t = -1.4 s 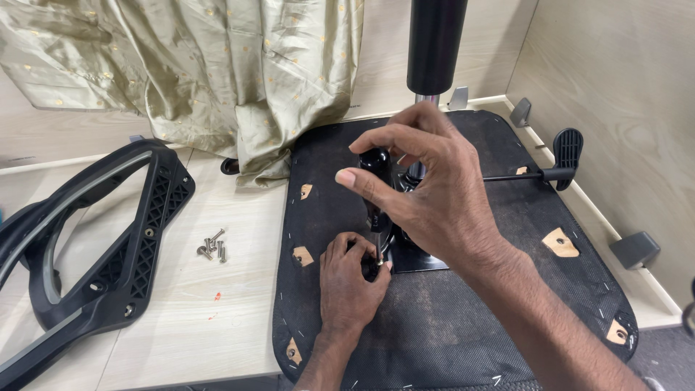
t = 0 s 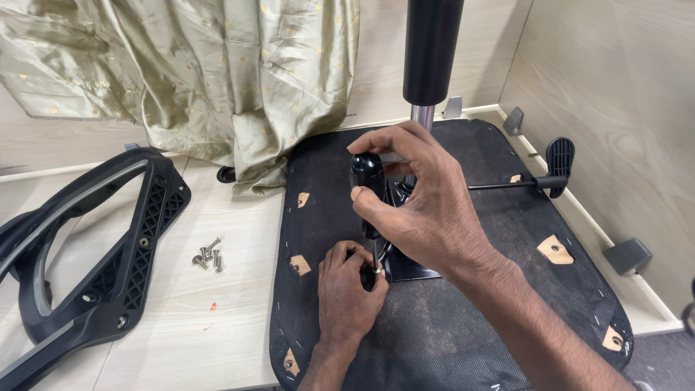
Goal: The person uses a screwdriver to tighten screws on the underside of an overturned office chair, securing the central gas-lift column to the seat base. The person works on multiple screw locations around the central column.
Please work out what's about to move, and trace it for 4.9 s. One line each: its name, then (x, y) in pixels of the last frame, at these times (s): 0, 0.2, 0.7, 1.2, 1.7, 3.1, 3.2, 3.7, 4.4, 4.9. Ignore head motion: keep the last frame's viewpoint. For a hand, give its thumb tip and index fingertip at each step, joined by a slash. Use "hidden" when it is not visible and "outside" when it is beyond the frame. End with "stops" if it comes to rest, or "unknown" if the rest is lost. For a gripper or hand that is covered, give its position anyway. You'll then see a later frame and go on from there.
right hand: (360, 194)/(357, 156) (338, 194)/(364, 156) (339, 191)/(356, 156) (334, 188)/(360, 152) (343, 184)/(366, 155) (353, 180)/(362, 157) (346, 183)/(363, 156) (343, 187)/(365, 157) (367, 166)/(361, 130) (366, 171)/(360, 137)

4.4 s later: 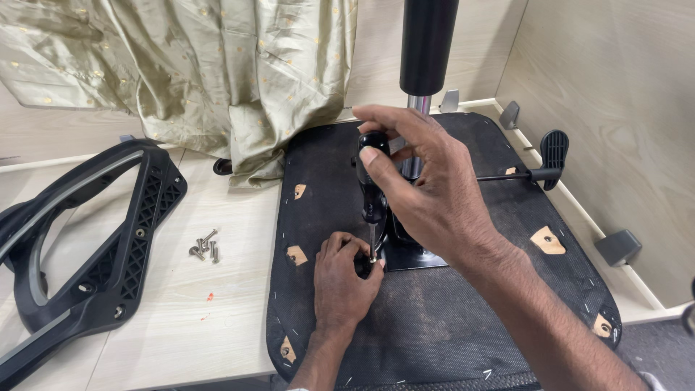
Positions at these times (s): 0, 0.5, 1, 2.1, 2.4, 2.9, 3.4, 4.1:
left hand: (382, 265)/(371, 257) (382, 266)/(370, 260) (382, 267)/(370, 261) (378, 253)/(368, 253) (379, 251)/(369, 254) (381, 256)/(372, 256) (384, 253)/(370, 261) (386, 260)/(371, 262)
right hand: (365, 155)/(359, 118) (364, 160)/(359, 125) (349, 168)/(349, 138) (350, 175)/(345, 137) (331, 185)/(346, 150) (335, 185)/(348, 154) (338, 177)/(352, 134) (331, 186)/(350, 146)

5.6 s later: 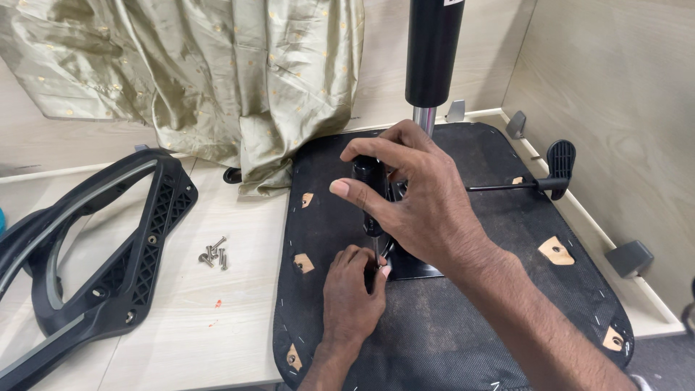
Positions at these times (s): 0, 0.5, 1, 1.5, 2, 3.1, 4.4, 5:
right hand: (338, 190)/(348, 162) (337, 194)/(346, 157) (339, 186)/(350, 151) (339, 191)/(353, 154) (354, 185)/(349, 152) (346, 184)/(345, 133) (352, 188)/(359, 157) (344, 192)/(363, 154)

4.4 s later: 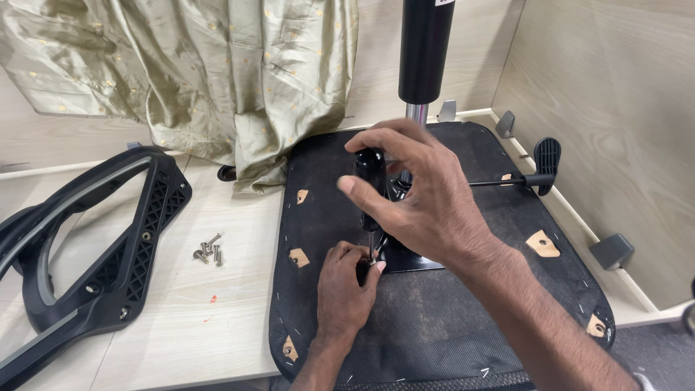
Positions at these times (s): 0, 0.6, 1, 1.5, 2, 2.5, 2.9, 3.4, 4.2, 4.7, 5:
black-handled screwdriver: (370, 217) (373, 218) (371, 215) (366, 218) (389, 201) (412, 188) (394, 209) (343, 234) (320, 226) (362, 250) (399, 294)
silver screw: (372, 263) (372, 263) (370, 265) (371, 265) (372, 266) (351, 252) (289, 252) (217, 283) (220, 270) stops
left hand: (383, 267)/(372, 260) (384, 267)/(372, 263) (389, 270)/(374, 259) (393, 270)/(370, 272) (383, 272)/(376, 263) (359, 247)/(358, 243) (288, 251)/(296, 245) (234, 287)/(227, 280) (240, 280)/(234, 279) (273, 275)/(258, 279) (304, 276)/(288, 286)
right hand: (348, 183)/(354, 153) (340, 187)/(358, 150) (354, 178)/(355, 146) (349, 186)/(344, 149) (379, 161)/(380, 124) (445, 143)/(457, 129) (425, 177)/(438, 167) (369, 202)/(385, 192) (340, 195)/(356, 183) (375, 172)/(383, 164) (423, 199)/(408, 195)

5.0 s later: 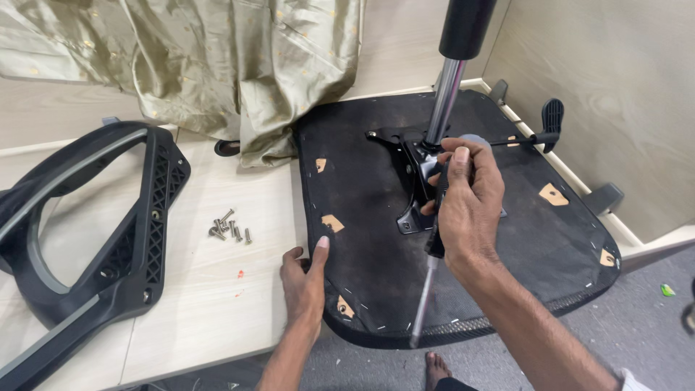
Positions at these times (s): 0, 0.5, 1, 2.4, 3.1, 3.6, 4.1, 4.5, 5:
black-handled screwdriver: (437, 243) (491, 263) (496, 250) (506, 244) (503, 248) (512, 224) (520, 189) (521, 187) (532, 181)
left hand: (323, 241)/(301, 255) (338, 243)/(319, 270) (353, 260)/(341, 290) (334, 213)/(287, 187) (318, 179)/(291, 147) (315, 205)/(266, 174) (338, 235)/(268, 231) (362, 267)/(279, 279) (347, 287)/(292, 282)
right hand: (460, 151)/(441, 149) (448, 168)/(512, 131) (469, 160)/(487, 132) (471, 152)/(508, 133) (484, 169)/(526, 145) (488, 149)/(521, 125) (490, 128)/(512, 99) (486, 130)/(504, 97) (490, 129)/(502, 97)

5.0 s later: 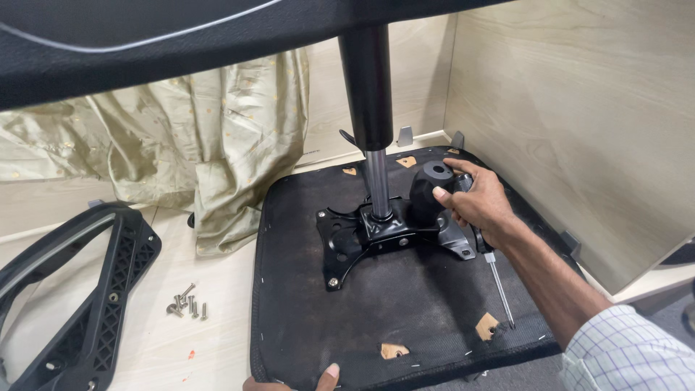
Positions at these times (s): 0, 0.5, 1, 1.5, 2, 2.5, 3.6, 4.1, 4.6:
black-handled screwdriver: (483, 243) (494, 243) (502, 248) (485, 242) (358, 216) (322, 240) (320, 243) (311, 243) (312, 244)
pale green satin curtain: (168, 136) (168, 136) (204, 132) (194, 138) stops
left hand: (326, 358)/(269, 354) (306, 212)/(289, 187) (302, 100)/(301, 97) (322, 189)/(305, 163) (323, 291)/(321, 267) (332, 289)/(328, 288) (327, 287)/(322, 282) (328, 287)/(318, 278) (328, 287)/(315, 274)
right hand: (434, 195)/(446, 164) (432, 196)/(442, 165) (434, 198)/(445, 162) (431, 199)/(449, 155) (332, 182)/(343, 160) (293, 215)/(302, 192) (297, 229)/(313, 198) (295, 235)/(281, 203) (284, 227)/(299, 183)

